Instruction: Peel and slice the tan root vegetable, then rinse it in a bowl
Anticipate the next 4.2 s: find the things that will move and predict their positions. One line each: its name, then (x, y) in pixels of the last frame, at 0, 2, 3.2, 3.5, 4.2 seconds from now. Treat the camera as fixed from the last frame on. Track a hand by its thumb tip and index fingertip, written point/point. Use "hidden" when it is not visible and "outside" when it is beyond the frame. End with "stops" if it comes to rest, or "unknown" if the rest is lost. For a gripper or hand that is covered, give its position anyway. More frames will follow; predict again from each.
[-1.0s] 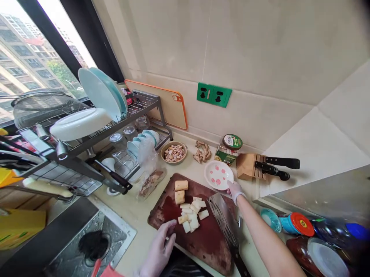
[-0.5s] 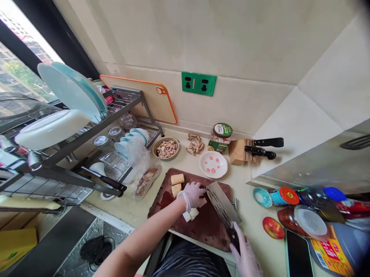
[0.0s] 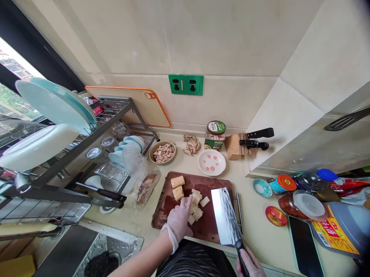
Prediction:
black-handled cleaver: (227, 221) hidden hidden hidden (204, 221)
pile of pale root slices: (196, 206) (210, 161) stops
tan root vegetable chunk: (178, 193) hidden (182, 199) (188, 200) (179, 209)
left hand: (187, 236)/(191, 195) (220, 170)/(220, 165) (184, 204)/(181, 199) (191, 207)/(185, 196) (183, 213)/(177, 208)

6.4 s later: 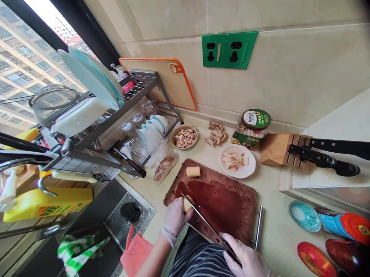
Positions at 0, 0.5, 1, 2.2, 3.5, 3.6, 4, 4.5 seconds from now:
black-handled cleaver: (205, 225) (205, 223) (209, 213) outside outside (188, 255) (215, 223) (215, 219)
tan root vegetable chunk: (188, 203) (188, 203) (189, 202) hidden (196, 197) stops
left hand: (188, 210)/(185, 206) (188, 210)/(186, 203) (192, 207)/(189, 201) outside unknown
right hand: (227, 252)/(217, 232) (226, 250)/(216, 232) (225, 238)/(218, 226) unknown

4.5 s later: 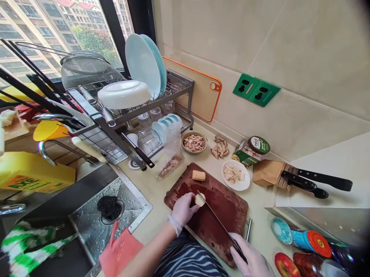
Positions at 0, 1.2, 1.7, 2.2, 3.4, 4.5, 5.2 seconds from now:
black-handled cleaver: (219, 222) (214, 216) (230, 221) (219, 218) (222, 221) (222, 223) (224, 216)
tan root vegetable chunk: (200, 199) (201, 200) (200, 200) (203, 201) (204, 201) (204, 201) (207, 202)
left hand: (198, 206)/(196, 200) (203, 211)/(208, 200) (203, 211)/(207, 200) (206, 209)/(203, 193) (206, 206)/(205, 196) (207, 206)/(205, 197) (207, 196)/(205, 187)
right hand: (234, 248)/(228, 236) (229, 235)/(223, 231) (252, 251)/(244, 243) (229, 240)/(225, 231) (239, 246)/(231, 235) (237, 250)/(230, 241) (241, 239)/(235, 231)

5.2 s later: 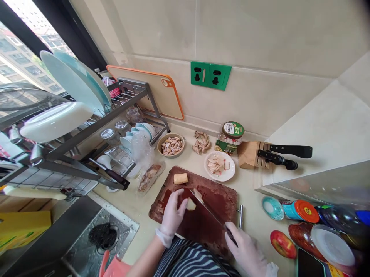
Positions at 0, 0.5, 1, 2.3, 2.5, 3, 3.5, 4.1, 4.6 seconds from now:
black-handled cleaver: (210, 212) (236, 187) (234, 185) (207, 222) (207, 222) (207, 223) (207, 217) (208, 223) (205, 219)
thin root slice: (198, 194) (219, 175) hidden hidden hidden hidden hidden hidden hidden
left hand: (186, 199)/(184, 190) (221, 183)/(226, 177) (223, 169)/(225, 170) (192, 210)/(188, 199) (191, 210)/(188, 198) (191, 210)/(188, 198) (191, 209)/(188, 199) stops
right hand: (229, 232)/(223, 225) (252, 203)/(247, 192) (257, 204)/(249, 193) (224, 247)/(217, 232) (224, 247)/(217, 232) (224, 248)/(216, 233) (222, 236)/(217, 231) (223, 245)/(217, 234) (221, 239)/(216, 232)

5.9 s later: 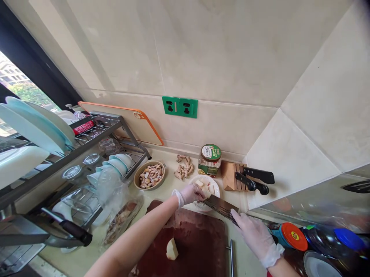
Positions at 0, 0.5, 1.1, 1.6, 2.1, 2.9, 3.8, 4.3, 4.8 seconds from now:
black-handled cleaver: (223, 208) (213, 219) (195, 264) (195, 263) (192, 270) (192, 276) (191, 270) (192, 266) (200, 258)
tan root vegetable chunk: (172, 249) (172, 249) (173, 247) (174, 246) (174, 248) (174, 247) (174, 246) (175, 246) (180, 243)
thin root slice: hidden hidden hidden hidden hidden hidden (176, 243) (176, 243) (185, 237)
left hand: (204, 199)/(205, 201) (204, 191)/(206, 190) (174, 258)/(173, 243) (171, 258)/(169, 243) (173, 257)/(170, 246) (174, 256)/(172, 246) (174, 254)/(171, 247) (174, 256)/(173, 248) (185, 237)/(188, 237)
right hand: (241, 221)/(233, 211) (239, 234)/(230, 223) outside outside outside outside outside outside outside/(213, 265)

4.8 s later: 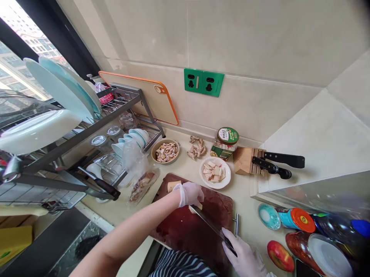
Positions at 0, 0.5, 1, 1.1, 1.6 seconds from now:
black-handled cleaver: (210, 223) (221, 200) (224, 222) (221, 224) (209, 232)
thin root slice: (199, 205) (215, 170) hidden hidden hidden
left hand: (199, 205)/(202, 206) (218, 170)/(217, 172) (189, 216)/(194, 205) (189, 218)/(197, 205) (191, 211)/(187, 213)
right hand: (227, 243)/(221, 230) (243, 219)/(236, 207) (239, 249)/(233, 244) (235, 252)/(230, 247) (225, 257)/(220, 243)

